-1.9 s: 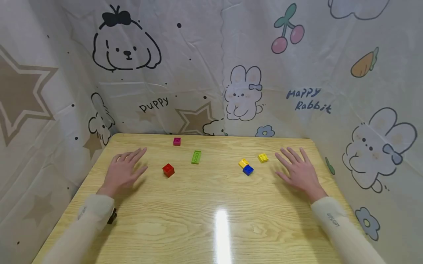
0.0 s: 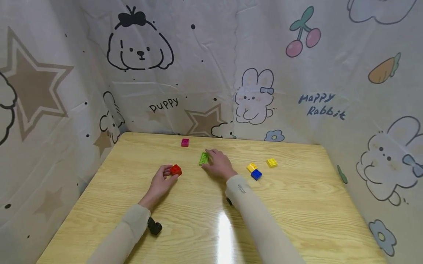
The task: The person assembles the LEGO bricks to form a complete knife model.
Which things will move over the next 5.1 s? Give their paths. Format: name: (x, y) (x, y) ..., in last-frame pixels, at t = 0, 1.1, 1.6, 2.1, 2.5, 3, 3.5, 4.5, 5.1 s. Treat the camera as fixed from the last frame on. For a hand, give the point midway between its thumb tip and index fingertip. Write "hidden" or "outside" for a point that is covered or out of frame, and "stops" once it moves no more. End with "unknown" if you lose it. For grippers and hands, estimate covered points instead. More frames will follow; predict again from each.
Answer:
red LEGO brick: (176, 170) (176, 171) (185, 177) (198, 194) (207, 206) (211, 215) stops
long lime green LEGO plate: (204, 158) hidden (204, 158) (205, 158) (205, 159) (206, 159) (207, 158) (211, 155) (227, 173)
left hand: (175, 169) (176, 170) (185, 176) (198, 192) (207, 204) (211, 213) stops

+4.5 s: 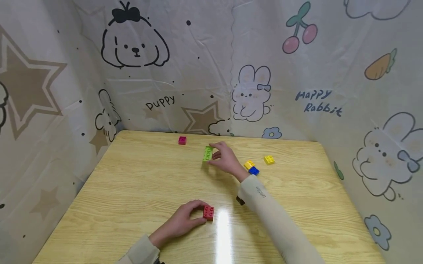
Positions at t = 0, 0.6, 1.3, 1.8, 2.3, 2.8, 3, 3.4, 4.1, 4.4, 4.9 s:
long lime green LEGO plate: (208, 153) (224, 171) (234, 185) (231, 185) (225, 190) (215, 198) (213, 200) (211, 200) (209, 207) stops
left hand: (209, 210) (208, 210) (209, 210) (209, 210) (206, 202) (206, 194) (207, 196) (205, 198) (205, 204) (207, 206) (208, 208)
right hand: (208, 153) (223, 170) (229, 183) (227, 182) (223, 189) (214, 198) (212, 200) (213, 200) (212, 206) (212, 208) (212, 210)

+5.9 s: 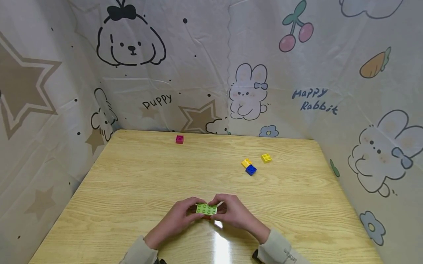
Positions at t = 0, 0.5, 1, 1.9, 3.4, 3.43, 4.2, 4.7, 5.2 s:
right hand: (210, 211) (210, 210) (210, 210) (212, 209) (253, 155) (254, 154) (260, 158) (259, 159) (257, 159)

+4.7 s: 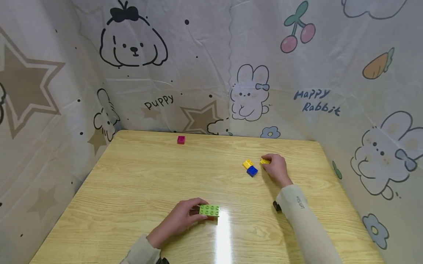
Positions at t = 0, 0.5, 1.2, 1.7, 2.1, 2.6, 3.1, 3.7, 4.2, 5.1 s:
yellow square LEGO brick: (265, 161) (263, 162) (252, 164) (238, 177) (222, 196) (212, 209) stops
right hand: (261, 160) (259, 160) (248, 162) (234, 176) (218, 195) (208, 208) stops

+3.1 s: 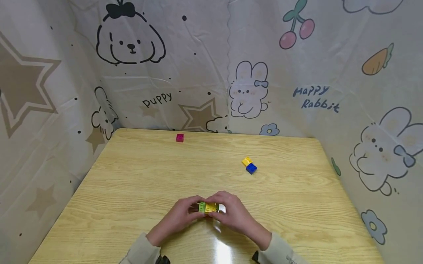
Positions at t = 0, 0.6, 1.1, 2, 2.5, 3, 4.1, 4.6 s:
right hand: (206, 206) (207, 205) (205, 204) (206, 205) (206, 204) (205, 204) (221, 184) (252, 161)

